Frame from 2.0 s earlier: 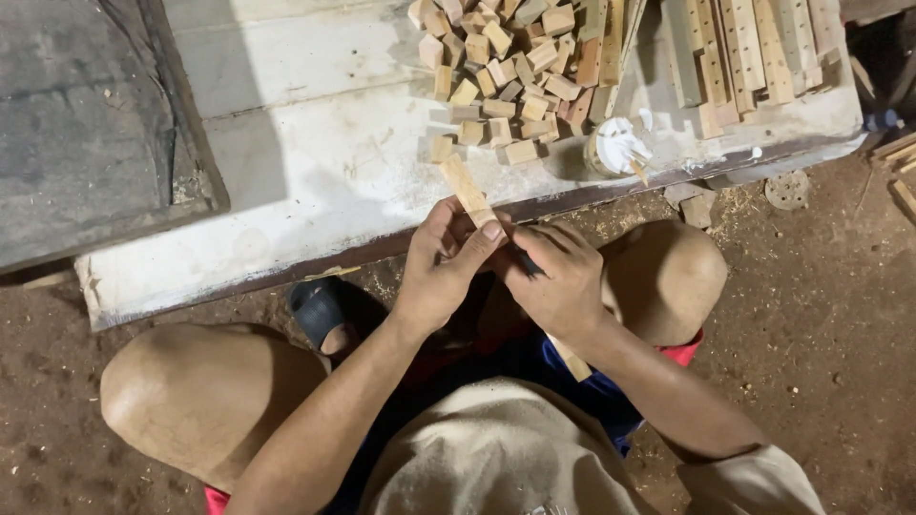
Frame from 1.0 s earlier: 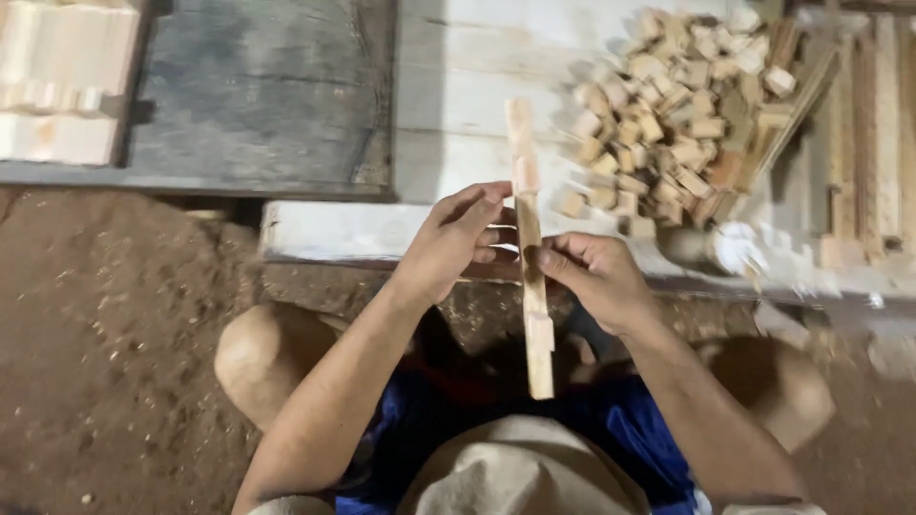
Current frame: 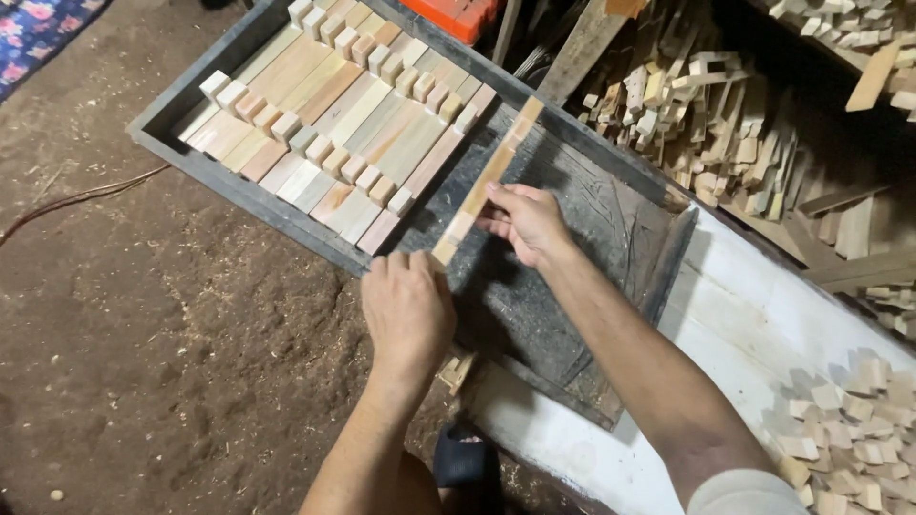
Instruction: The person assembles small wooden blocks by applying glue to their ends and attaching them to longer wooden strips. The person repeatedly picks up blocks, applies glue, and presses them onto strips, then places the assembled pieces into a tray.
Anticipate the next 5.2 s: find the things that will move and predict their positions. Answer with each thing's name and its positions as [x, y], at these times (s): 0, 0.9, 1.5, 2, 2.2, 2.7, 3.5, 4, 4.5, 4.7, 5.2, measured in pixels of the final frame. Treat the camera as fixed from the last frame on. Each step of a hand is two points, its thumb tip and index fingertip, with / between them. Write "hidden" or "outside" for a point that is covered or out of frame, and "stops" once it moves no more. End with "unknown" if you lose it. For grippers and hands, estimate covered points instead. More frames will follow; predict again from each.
wooden strip with two attached blocks: [488, 182] [456, 165] hidden hidden hidden hidden hidden hidden hidden hidden hidden
left hand: [437, 283]/[430, 282] [395, 259]/[391, 252] [704, 410]/[714, 391] outside outside outside outside outside outside outside outside
right hand: [489, 185]/[491, 189] [455, 176]/[460, 176] [729, 396]/[726, 392] outside outside outside outside outside outside outside outside

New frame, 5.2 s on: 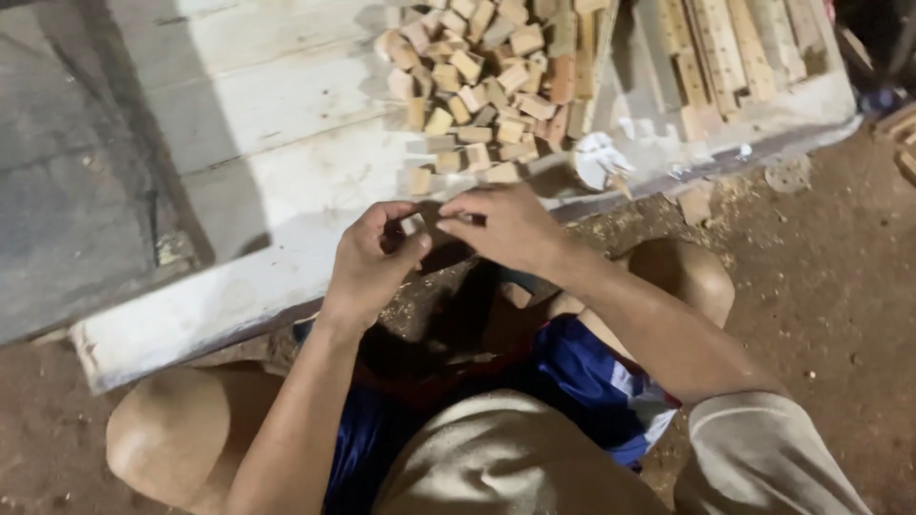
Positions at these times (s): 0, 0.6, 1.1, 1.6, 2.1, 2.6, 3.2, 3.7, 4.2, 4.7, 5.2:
small pale wooden block: [412, 225] [496, 232] [492, 229] [489, 230] [492, 231] [494, 232] [496, 233] [500, 230] [497, 223] [521, 233] [515, 237]
thin glue applicator stick: hidden [626, 171] [627, 169] [640, 165] [630, 186] [629, 185] [627, 184] [631, 187] [637, 170] [555, 232] [542, 246]
left hand: [423, 239]/[414, 215] [513, 249]/[497, 220] [508, 249]/[489, 219] [505, 251]/[485, 221] [507, 252]/[488, 222] [509, 253]/[490, 225] [510, 253]/[493, 223] [512, 250]/[496, 217] [508, 245]/[493, 211] [526, 251]/[516, 210] [518, 255]/[508, 212]
right hand: [444, 229]/[440, 217] [628, 200]/[631, 193] [644, 188]/[648, 190] [660, 180]/[653, 175] [632, 211]/[642, 215] [618, 191]/[618, 191] [646, 198]/[638, 196] [646, 210]/[639, 201] [655, 189]/[641, 195] [586, 237]/[574, 238] [569, 256]/[561, 253]

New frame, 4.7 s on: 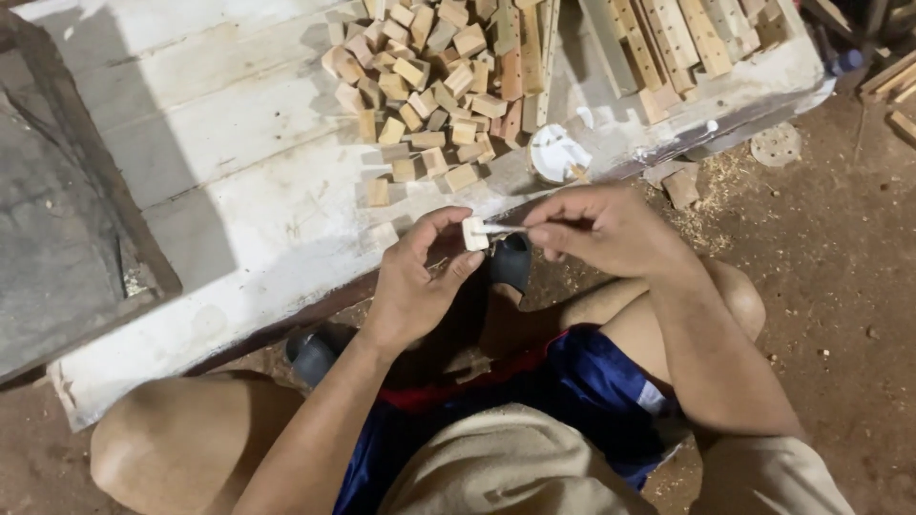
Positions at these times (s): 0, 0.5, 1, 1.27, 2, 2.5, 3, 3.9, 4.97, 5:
small pale wooden block: [474, 233] [466, 238] [457, 242] [361, 222] [340, 233] [328, 239] stops
small pale wooden block: [381, 236] [381, 236] [381, 236] [389, 237] [411, 239] [428, 241] [432, 246] [442, 239] [447, 216] [455, 212]
thin glue applicator stick: [507, 229] [494, 243] [482, 258] [490, 203] [450, 215] [453, 237] [463, 242] [582, 173] hidden hidden
left hand: [477, 250]/[466, 210] [469, 255]/[455, 213] [457, 261]/[446, 218] [365, 242]/[344, 210] [379, 260]/[381, 231] [431, 263]/[417, 224] [436, 266]/[424, 228] [446, 256]/[429, 223] [460, 238]/[436, 206] [465, 234]/[440, 202]
right hand: [536, 231]/[526, 233] [521, 251]/[515, 249] [510, 259]/[504, 258] [517, 219]/[511, 217] [476, 227]/[470, 225] [475, 246]/[471, 242] [483, 257]/[477, 247] [592, 184]/[594, 175] [485, 203]/[486, 218] [495, 192]/[495, 209]

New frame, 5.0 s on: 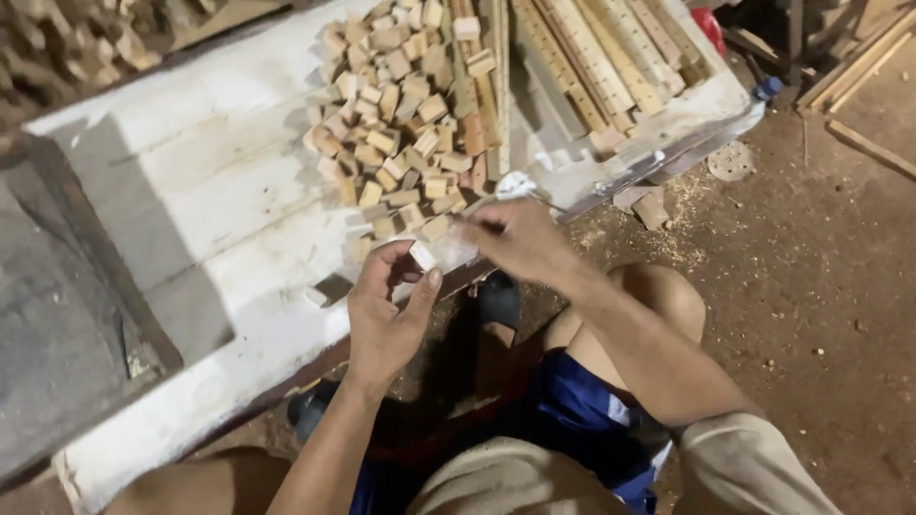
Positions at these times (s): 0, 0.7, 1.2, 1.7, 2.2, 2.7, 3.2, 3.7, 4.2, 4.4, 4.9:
small pale wooden block: [424, 256] [527, 185] [488, 201] [328, 234] [390, 277] [445, 278] [474, 314] [424, 339] [419, 340] stops
long pale wooden strip: hidden [581, 35] [574, 27] [360, 261] [339, 282] [465, 326] [444, 341] [440, 347] [438, 349] [437, 348] [433, 339]
left hand: [435, 275]/[411, 249] [536, 210]/[514, 182] [499, 220]/[478, 195] [337, 245]/[324, 222] [382, 308]/[366, 283] [477, 334]/[434, 279] [451, 346]/[425, 294] [443, 349]/[424, 314] [442, 348]/[427, 314] [442, 348]/[427, 312] [441, 338]/[418, 302]
right hand: [460, 234]/[462, 250] [601, 113]/[615, 106] [589, 116]/[599, 120] [437, 333]/[437, 293] [406, 269]/[400, 278] [458, 277]/[453, 260] [480, 331]/[499, 307] [446, 342]/[455, 330] [437, 342]/[446, 340] [432, 341]/[441, 339] [426, 337]/[438, 332]

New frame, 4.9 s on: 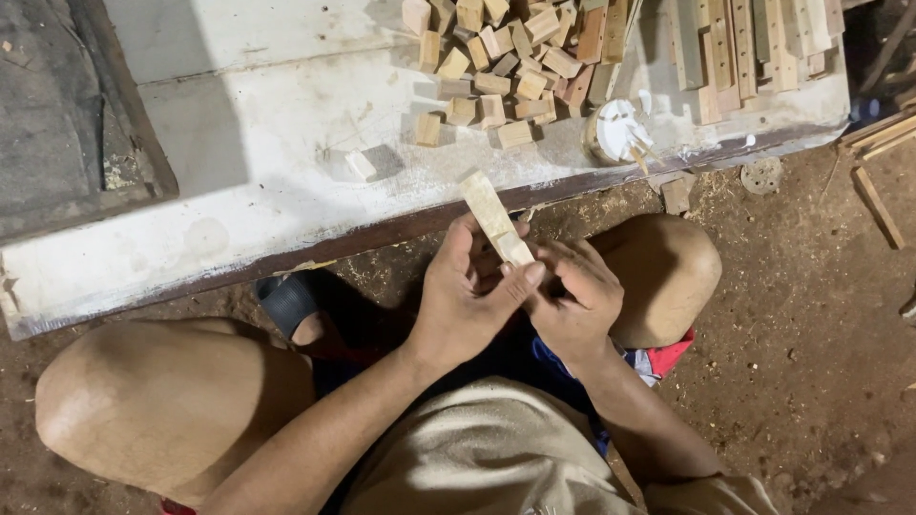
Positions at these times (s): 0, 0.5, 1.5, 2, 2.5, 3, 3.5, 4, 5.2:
small pale wooden block: [361, 166] [361, 166] [361, 166] [361, 166] [361, 166] [361, 166] [361, 166] [391, 169] [505, 249]
small pale wooden block: [515, 253] [510, 255] [516, 253] [515, 253] [496, 243] [465, 271] [373, 373] [402, 324] [547, 356]
long pale wooden strip: [521, 263] [518, 268] [522, 263] [523, 265] [511, 263] [509, 260] [380, 258] [332, 238] [498, 275]
left hand: [537, 265]/[509, 217] [528, 264]/[508, 224] [498, 242]/[514, 203] [505, 249]/[511, 206] [514, 256]/[499, 216] [252, 216]/[400, 182] [390, 291]/[391, 275] [348, 249]/[340, 229] [502, 283]/[475, 213]
right hand: [519, 259]/[525, 257] [520, 257]/[520, 261] [510, 255]/[531, 246] [521, 251]/[527, 249] [511, 247]/[515, 251] [531, 263]/[533, 240] [469, 205]/[473, 180] [392, 204]/[385, 161] [500, 266]/[541, 226]

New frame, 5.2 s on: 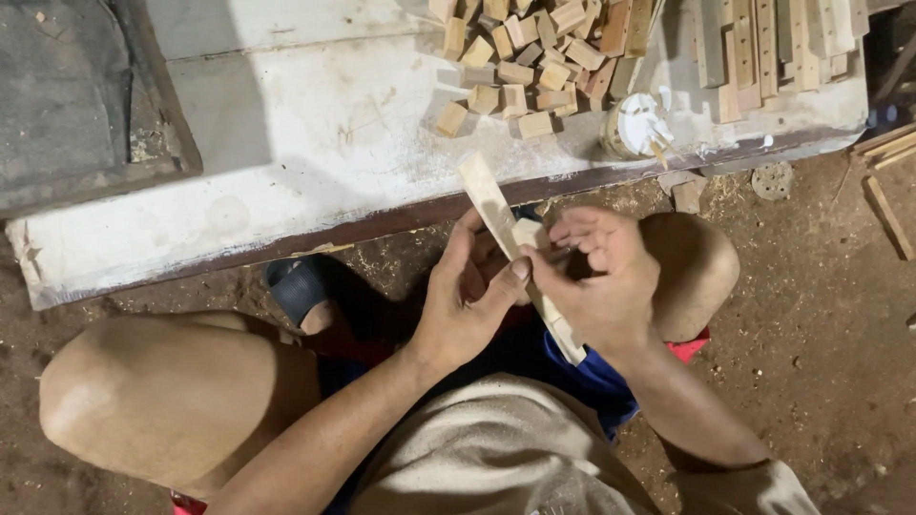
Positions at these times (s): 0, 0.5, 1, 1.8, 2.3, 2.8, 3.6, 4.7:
small pale wooden block: [527, 235] [515, 248] [510, 249] [504, 250] [501, 245] [513, 225] [498, 240] [489, 237]
left hand: [526, 266]/[500, 196] [524, 260]/[501, 214] [520, 263]/[495, 220] [519, 263]/[504, 219] [517, 258]/[506, 217] [501, 262]/[501, 200] [513, 254]/[498, 208] [514, 250]/[497, 207]
right hand: [522, 251]/[566, 211] [510, 252]/[542, 227] [527, 254]/[528, 250] [537, 247]/[523, 251] [526, 252]/[522, 255] [509, 250]/[521, 229] [518, 247]/[517, 249] [501, 245]/[510, 257]

